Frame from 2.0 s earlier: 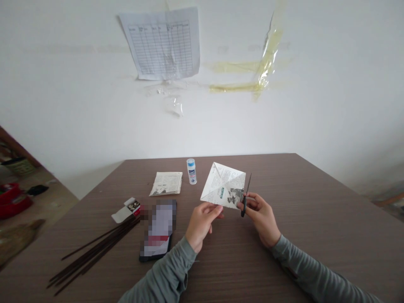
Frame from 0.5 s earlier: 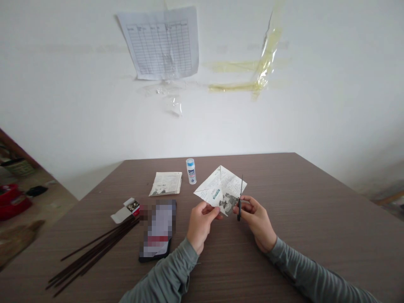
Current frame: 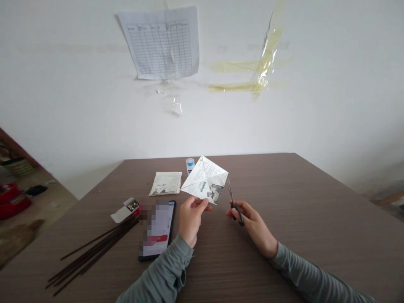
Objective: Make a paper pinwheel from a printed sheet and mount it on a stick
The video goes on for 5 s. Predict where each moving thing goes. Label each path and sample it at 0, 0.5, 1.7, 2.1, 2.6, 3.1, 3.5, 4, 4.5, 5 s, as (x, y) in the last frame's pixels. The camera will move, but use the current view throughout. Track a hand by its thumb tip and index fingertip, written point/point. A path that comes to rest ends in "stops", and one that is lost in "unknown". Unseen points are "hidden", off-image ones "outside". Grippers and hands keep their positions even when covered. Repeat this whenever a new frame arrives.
black-handled scissors: (233, 203) (229, 212) (223, 218) stops
right hand: (226, 209)/(229, 204) (222, 221)/(222, 215) (218, 228)/(216, 227) (218, 227)/(215, 226) stops

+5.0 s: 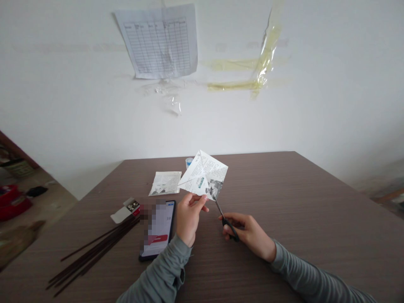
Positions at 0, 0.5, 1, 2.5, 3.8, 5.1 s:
left hand: (210, 193)/(203, 202) (210, 193)/(203, 202) (210, 194)/(204, 203) (214, 195)/(207, 201) (216, 198)/(210, 201) (217, 198)/(210, 200)

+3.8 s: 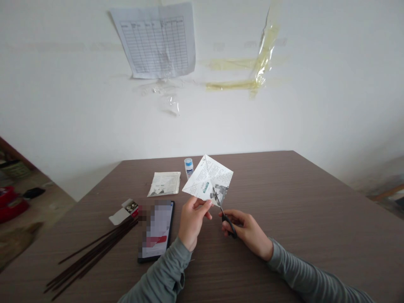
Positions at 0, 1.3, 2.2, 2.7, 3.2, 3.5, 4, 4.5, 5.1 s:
printed paper square with diagonal cuts: (209, 179) (210, 180) (211, 181) (211, 181) (212, 181) (210, 186) (199, 185) (219, 194) (221, 192)
black-handled scissors: (222, 212) (223, 211) (223, 210) (223, 211) (224, 211) (221, 218) (227, 213) (239, 203) (242, 200)
left hand: (215, 199)/(209, 202) (216, 200)/(209, 202) (217, 202)/(210, 201) (217, 202)/(210, 202) (215, 196)/(208, 205) (207, 190)/(202, 199) (204, 189)/(199, 197) (218, 197)/(206, 210) (210, 192)/(206, 204)
right hand: (216, 225)/(216, 219) (217, 222)/(215, 217) (217, 222)/(214, 218) (216, 223)/(215, 219) (217, 222)/(215, 217) (215, 231)/(214, 222) (223, 225)/(221, 217) (232, 204)/(232, 197) (234, 205)/(238, 198)

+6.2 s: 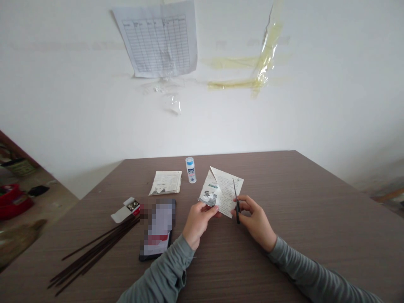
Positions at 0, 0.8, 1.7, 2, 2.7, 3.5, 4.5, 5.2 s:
printed paper square with diagonal cuts: (221, 191) (219, 186) (201, 177) (201, 177) (202, 176) stops
black-handled scissors: (237, 203) (237, 203) (225, 216) (222, 219) stops
left hand: (225, 206)/(219, 208) (225, 204)/(217, 207) (208, 193)/(199, 201) (209, 193)/(200, 201) (211, 193)/(202, 201) (211, 194)/(201, 200) (211, 194)/(200, 202) (213, 195)/(203, 200)
right hand: (228, 210)/(232, 203) (226, 208)/(232, 201) (219, 225)/(217, 220) (217, 231)/(215, 227) stops

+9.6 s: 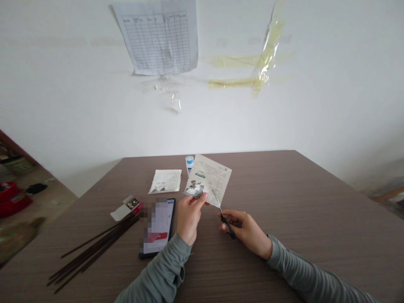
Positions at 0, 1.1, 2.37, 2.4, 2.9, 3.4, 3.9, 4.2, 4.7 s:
printed paper square with diagonal cuts: (208, 179) (211, 181) (213, 181) (213, 181) (210, 181) (213, 191) (217, 202) (217, 203) (222, 204)
black-handled scissors: (222, 213) (222, 214) (223, 212) (223, 212) (224, 215) (235, 203) (235, 204) (235, 204) (236, 198)
left hand: (212, 191)/(205, 202) (213, 193)/(206, 204) (216, 193)/(208, 203) (216, 193)/(209, 203) (212, 193)/(205, 202) (209, 200)/(207, 204) (211, 211)/(208, 204) (206, 211)/(204, 190) (214, 215)/(217, 207)
right hand: (214, 227)/(215, 223) (214, 227)/(214, 221) (214, 226)/(216, 221) (214, 226)/(216, 220) (216, 228)/(217, 223) (230, 209)/(229, 202) (236, 210)/(229, 203) (237, 209)/(230, 202) (238, 205)/(238, 201)

